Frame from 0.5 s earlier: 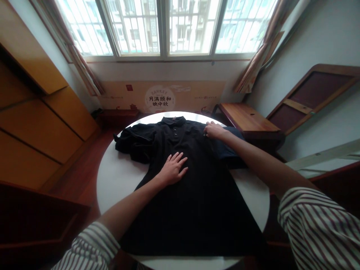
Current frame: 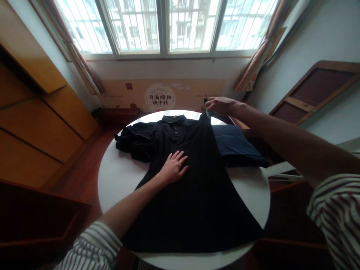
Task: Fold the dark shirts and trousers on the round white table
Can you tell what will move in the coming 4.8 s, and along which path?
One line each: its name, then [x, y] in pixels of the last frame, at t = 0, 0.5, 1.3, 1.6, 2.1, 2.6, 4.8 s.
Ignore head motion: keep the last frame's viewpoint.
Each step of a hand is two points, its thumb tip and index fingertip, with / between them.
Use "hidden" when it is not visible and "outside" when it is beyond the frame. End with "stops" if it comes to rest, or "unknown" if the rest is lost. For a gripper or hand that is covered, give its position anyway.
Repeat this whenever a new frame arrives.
black polo shirt: [183, 176] [184, 174] [187, 177] [186, 176] [187, 177] [187, 177] [188, 184]
right hand: [210, 110]/[211, 114] [235, 134]/[230, 134] [209, 245]/[204, 228] [203, 249]/[200, 237] [203, 249]/[199, 242] [199, 250]/[198, 247] [256, 192]/[256, 194]

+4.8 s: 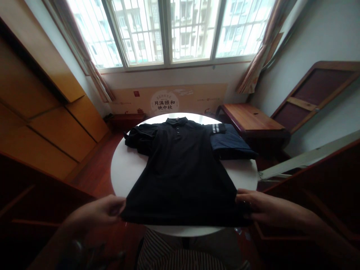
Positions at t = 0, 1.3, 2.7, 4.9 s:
right hand: [238, 176]/[239, 178] [217, 123]/[218, 119] [178, 157]/[177, 147] [186, 167]/[186, 169]

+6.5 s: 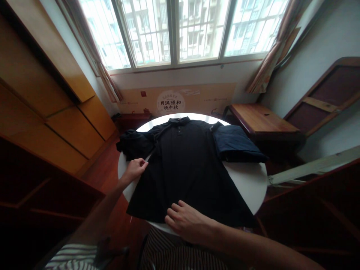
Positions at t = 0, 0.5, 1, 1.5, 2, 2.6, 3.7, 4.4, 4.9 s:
left hand: [148, 162]/[146, 167] [170, 159]/[168, 161] [185, 161]/[184, 152] [185, 162]/[185, 152] unknown
right hand: [170, 227]/[171, 224] [214, 159]/[211, 149] [231, 158]/[221, 147] [236, 158]/[226, 147] [222, 122]/[224, 124] [213, 126]/[212, 120] [206, 126]/[209, 124] [216, 126]/[217, 120] [197, 123]/[197, 122]

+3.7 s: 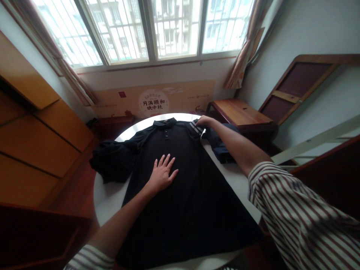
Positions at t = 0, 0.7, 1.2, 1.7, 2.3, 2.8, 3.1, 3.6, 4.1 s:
black polo shirt: [174, 181] [176, 180] [175, 179] [175, 183] [175, 182] [177, 180] [177, 177] [177, 174] [174, 175]
left hand: [177, 171]/[175, 158] [177, 171]/[175, 159] [150, 128]/[150, 129] [146, 130]/[145, 130] [149, 128]/[148, 126] unknown
right hand: [194, 127]/[196, 124] [204, 125]/[205, 119] [184, 124]/[184, 123] [175, 126]/[177, 122] [178, 122]/[178, 119] [178, 130]/[181, 123] [146, 170]/[143, 160] [136, 260]/[121, 224] outside/[119, 235]

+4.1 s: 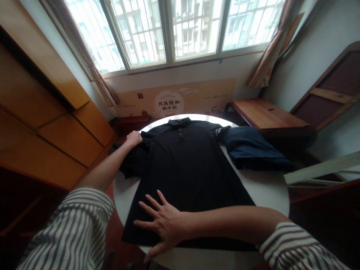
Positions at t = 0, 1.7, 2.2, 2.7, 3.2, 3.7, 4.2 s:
black polo shirt: [186, 176] [189, 182] stops
left hand: [143, 138]/[141, 136] [202, 168]/[197, 171] stops
right hand: [148, 263]/[133, 224] [219, 124]/[227, 123] [213, 121]/[224, 123] [213, 118]/[218, 115] [199, 130]/[205, 125] [199, 132]/[200, 130] [192, 130]/[197, 126]

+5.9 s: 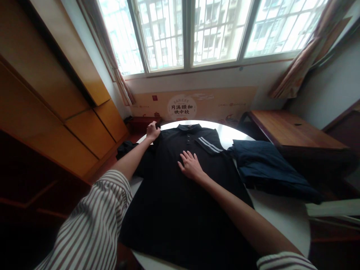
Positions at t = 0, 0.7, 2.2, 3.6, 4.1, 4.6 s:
left hand: [168, 130]/[166, 126] [169, 133]/[170, 133] [172, 129]/[171, 131] [180, 134]/[178, 130] [187, 146]/[183, 138] [183, 147]/[184, 144]
right hand: [178, 162]/[180, 155] [178, 163]/[180, 155] [179, 150]/[178, 151] [175, 155]/[176, 152] [174, 188]/[176, 170] [166, 242]/[166, 204]

